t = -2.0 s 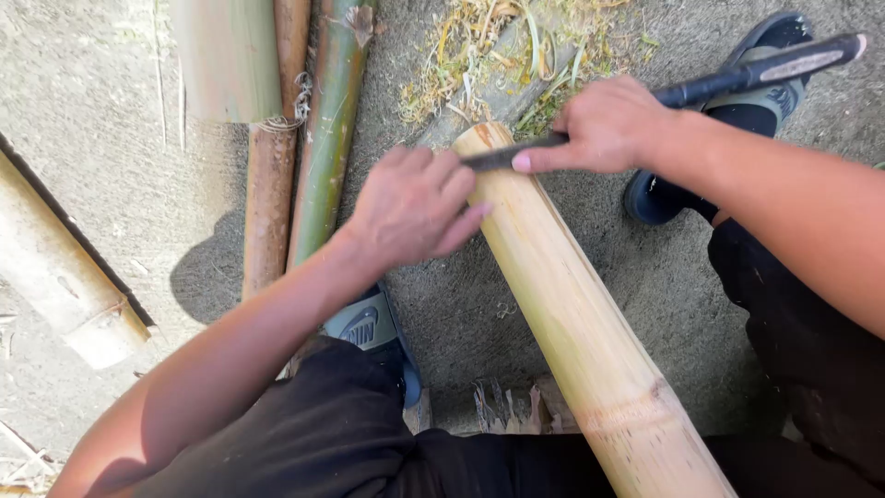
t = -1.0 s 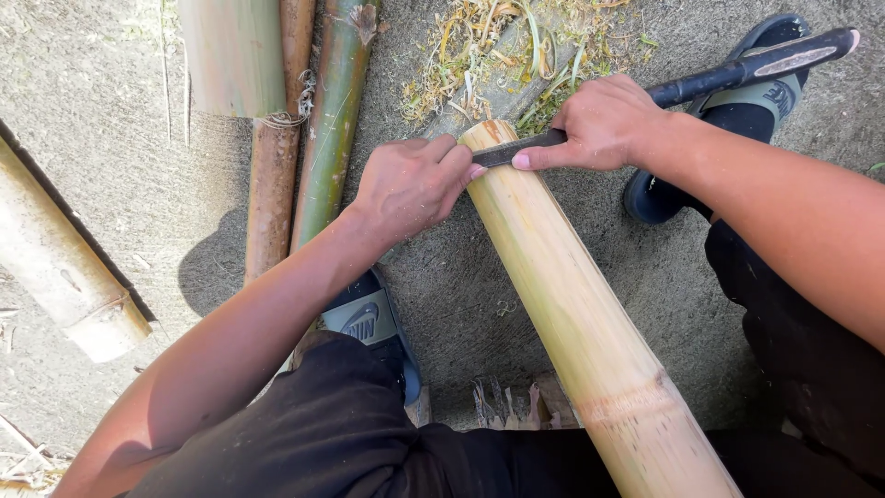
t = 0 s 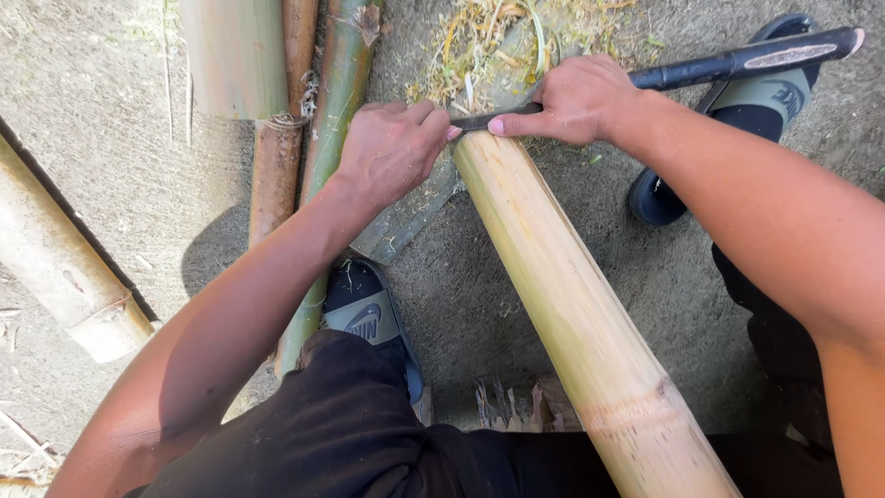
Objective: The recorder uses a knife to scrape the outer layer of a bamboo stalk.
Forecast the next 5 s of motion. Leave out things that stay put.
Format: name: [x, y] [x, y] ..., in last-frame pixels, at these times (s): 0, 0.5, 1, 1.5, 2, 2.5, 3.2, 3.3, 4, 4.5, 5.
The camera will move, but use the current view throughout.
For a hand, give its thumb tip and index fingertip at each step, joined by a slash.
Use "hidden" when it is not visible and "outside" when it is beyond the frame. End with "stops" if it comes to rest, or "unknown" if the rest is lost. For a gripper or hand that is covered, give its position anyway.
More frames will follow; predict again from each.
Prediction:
long knife with black handle: [528, 111] [562, 172] [544, 142] [541, 136] [525, 101] [568, 155] [530, 193] [520, 179] [505, 163] [488, 148] [514, 160]
pale scraped bamboo stalk: [584, 322] [584, 322] [584, 322] [584, 322] [584, 322] [577, 330] [550, 331] [541, 317] [521, 302] stops
left hand: [458, 131]/[432, 133] [491, 202]/[462, 202] [473, 161]/[446, 161] [472, 153]/[441, 154] [446, 120]/[424, 124] [543, 294]/[587, 277] [520, 331]/[564, 290] [511, 344]/[527, 270] [436, 216]/[412, 216] [418, 183]/[397, 185] [441, 209]/[420, 206]
right hand: [497, 136]/[570, 125] [538, 201]/[606, 188] [515, 166]/[592, 162] [510, 160]/[587, 157] [495, 124]/[569, 121] [540, 172]/[608, 178] [499, 223]/[570, 207] [488, 211]/[567, 193] [487, 204]/[560, 170] [467, 179]/[542, 157] [499, 195]/[568, 168]

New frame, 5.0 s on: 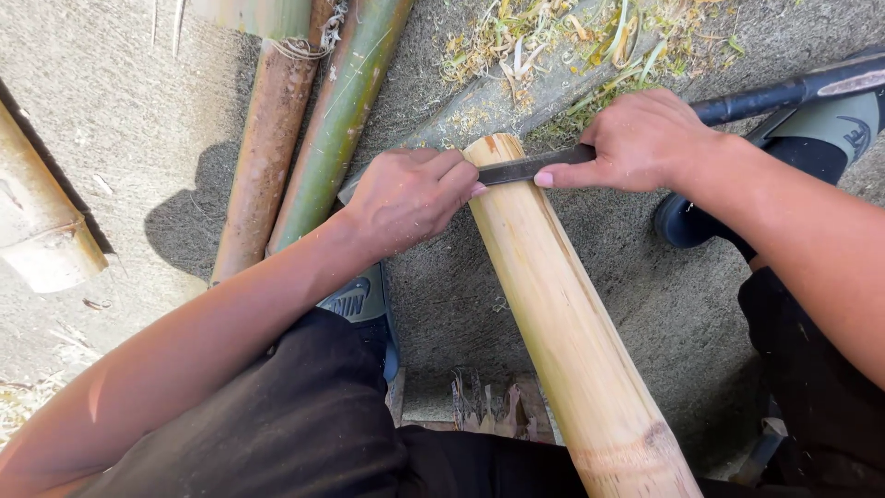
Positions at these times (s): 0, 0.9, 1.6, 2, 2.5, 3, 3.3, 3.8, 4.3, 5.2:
long knife with black handle: [574, 155] [585, 164] [587, 148] [638, 69] [612, 145] [540, 164] [533, 161] [533, 171] [519, 145] [536, 160]
pale scraped bamboo stalk: [567, 326] [567, 326] [567, 326] [581, 360] [557, 351] [539, 345] stops
left hand: [482, 195]/[458, 187] [488, 206]/[461, 202] [479, 189]/[467, 168] [533, 279]/[589, 263] [511, 288]/[557, 264] [464, 180]/[449, 158] [448, 179]/[422, 187] [466, 231]/[432, 217] [456, 189]/[428, 179] [471, 207]/[441, 196]
right hand: [544, 188]/[622, 172] [555, 201]/[633, 184] [553, 180]/[637, 166] [654, 88]/[726, 135] [583, 162]/[650, 181] [511, 195]/[594, 180] [509, 194]/[571, 168] [511, 213]/[585, 169] [497, 177]/[563, 154] [514, 195]/[591, 166]

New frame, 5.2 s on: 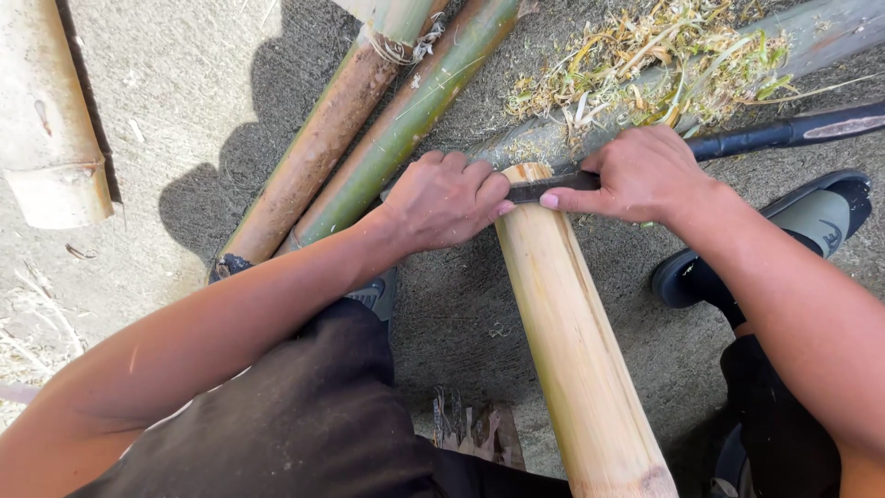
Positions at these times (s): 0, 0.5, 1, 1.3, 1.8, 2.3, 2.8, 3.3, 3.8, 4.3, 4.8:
long knife with black handle: [578, 181] [579, 174] [575, 166] [571, 163] [590, 209] [587, 193] [578, 164] [592, 212] [581, 188] [579, 178] [575, 178]
left hand: [510, 209]/[484, 192] [508, 202]/[482, 186] [497, 190]/[472, 174] [497, 185]/[472, 168] [514, 226]/[483, 209] [509, 217]/[488, 201] [500, 179]/[476, 164] [512, 240]/[491, 219] [504, 212]/[485, 197] [503, 202]/[485, 185] [501, 202]/[482, 184]
right hand: [547, 208]/[616, 199] [543, 203]/[617, 191] [536, 192]/[610, 184] [534, 188]/[612, 180] [554, 234]/[626, 229] [551, 222]/[626, 205] [540, 187]/[612, 179] [558, 240]/[635, 227] [548, 215]/[627, 201] [545, 205]/[623, 195] [540, 204]/[618, 192]

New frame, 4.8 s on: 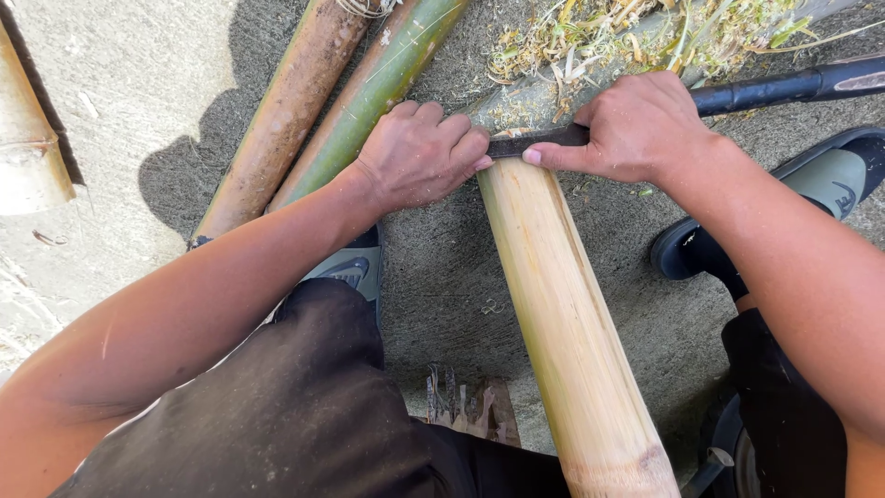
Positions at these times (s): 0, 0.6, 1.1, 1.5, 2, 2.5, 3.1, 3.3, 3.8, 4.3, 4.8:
long knife with black handle: [567, 136] [583, 187] [557, 128] [612, 235] [593, 202] [575, 159] [587, 186] [582, 171] [560, 133] [581, 179] [566, 139]
left hand: [489, 166]/[468, 146] [497, 213]/[474, 193] [476, 148]/[454, 136] [507, 259]/[499, 245] [489, 230]/[485, 218] [494, 167]/[472, 151] [487, 209]/[484, 197] [484, 190]/[481, 177] [477, 136]/[458, 121] [472, 207]/[471, 196] [478, 152]/[464, 136]
right hand: [531, 166]/[612, 151] [549, 216]/[630, 205] [519, 155]/[600, 149] [578, 265]/[655, 252] [559, 226]/[629, 218] [543, 181]/[609, 184] [556, 210]/[625, 202] [549, 195]/[616, 190] [523, 147]/[592, 158] [548, 204]/[624, 205] [531, 158]/[600, 163]

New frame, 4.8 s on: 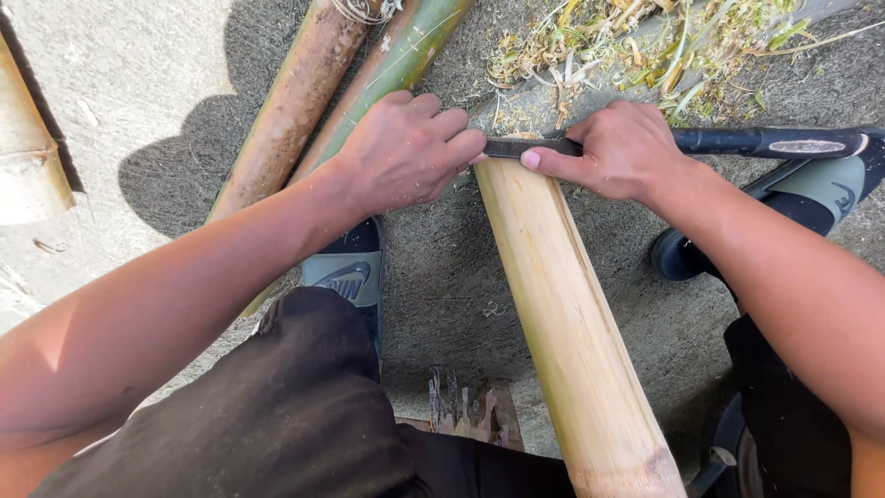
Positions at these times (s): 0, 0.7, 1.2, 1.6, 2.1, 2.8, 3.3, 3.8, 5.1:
long knife with black handle: [561, 147] [560, 136] [660, 77] [752, 198] [729, 188] [726, 402] [699, 423] [673, 333] [701, 439]
pale scraped bamboo stalk: [570, 324] [570, 324] [574, 333] [575, 340] [612, 323] [598, 316] stops
left hand: [474, 160]/[459, 145] [466, 142]/[450, 129] [508, 302]/[591, 282] [535, 298]/[573, 292] [550, 304]/[630, 265] [523, 451]/[494, 401] [512, 463]/[475, 416] [510, 382]/[474, 355] [499, 475]/[482, 438]
right hand: [528, 165]/[597, 169] [519, 147]/[588, 164] [688, 102]/[736, 156] [739, 223]/[778, 233] [743, 202]/[753, 240] [686, 443]/[782, 389] [660, 460]/[758, 404] [637, 372]/[743, 326] [668, 476]/[767, 424]

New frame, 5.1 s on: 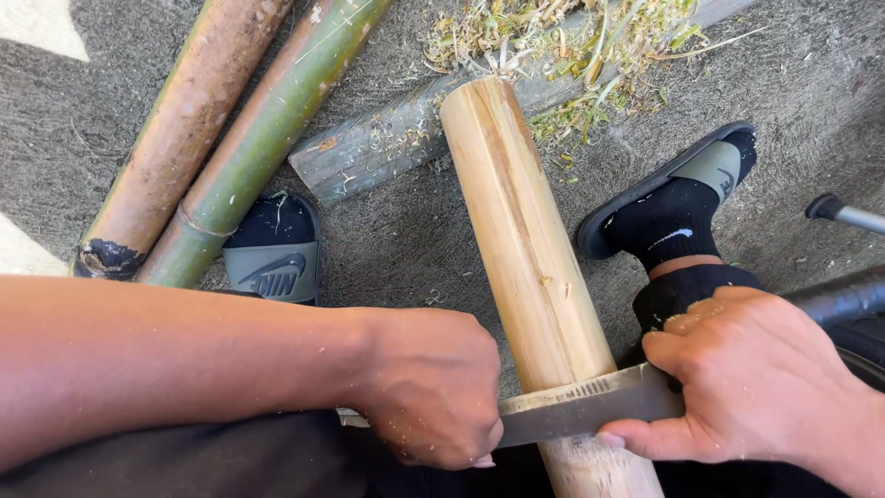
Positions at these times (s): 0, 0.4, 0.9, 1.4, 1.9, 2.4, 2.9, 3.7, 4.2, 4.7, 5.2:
long knife with black handle: [644, 393] [634, 346] [626, 309] [617, 280] [603, 251] [593, 230] [582, 201] [576, 143] [570, 104] [563, 95] [568, 85]
left hand: [464, 452]/[445, 418] [472, 417]/[435, 380] [474, 388]/[432, 353] [471, 358]/[425, 327] [460, 326]/[417, 298] [452, 302]/[410, 274] [445, 275]/[406, 247] [444, 211]/[400, 187] [439, 172]/[396, 151] [435, 165]/[392, 144] [435, 124]/[393, 104]
right hand: [616, 431]/[693, 374] [606, 390]/[686, 325] [594, 357]/[676, 294] [578, 329]/[663, 263] [570, 298]/[657, 242] [558, 275]/[647, 223] [555, 245]/[640, 199] [547, 188]/[629, 148] [540, 151]/[611, 114] [532, 144]/[602, 107] [529, 125]/[608, 109]

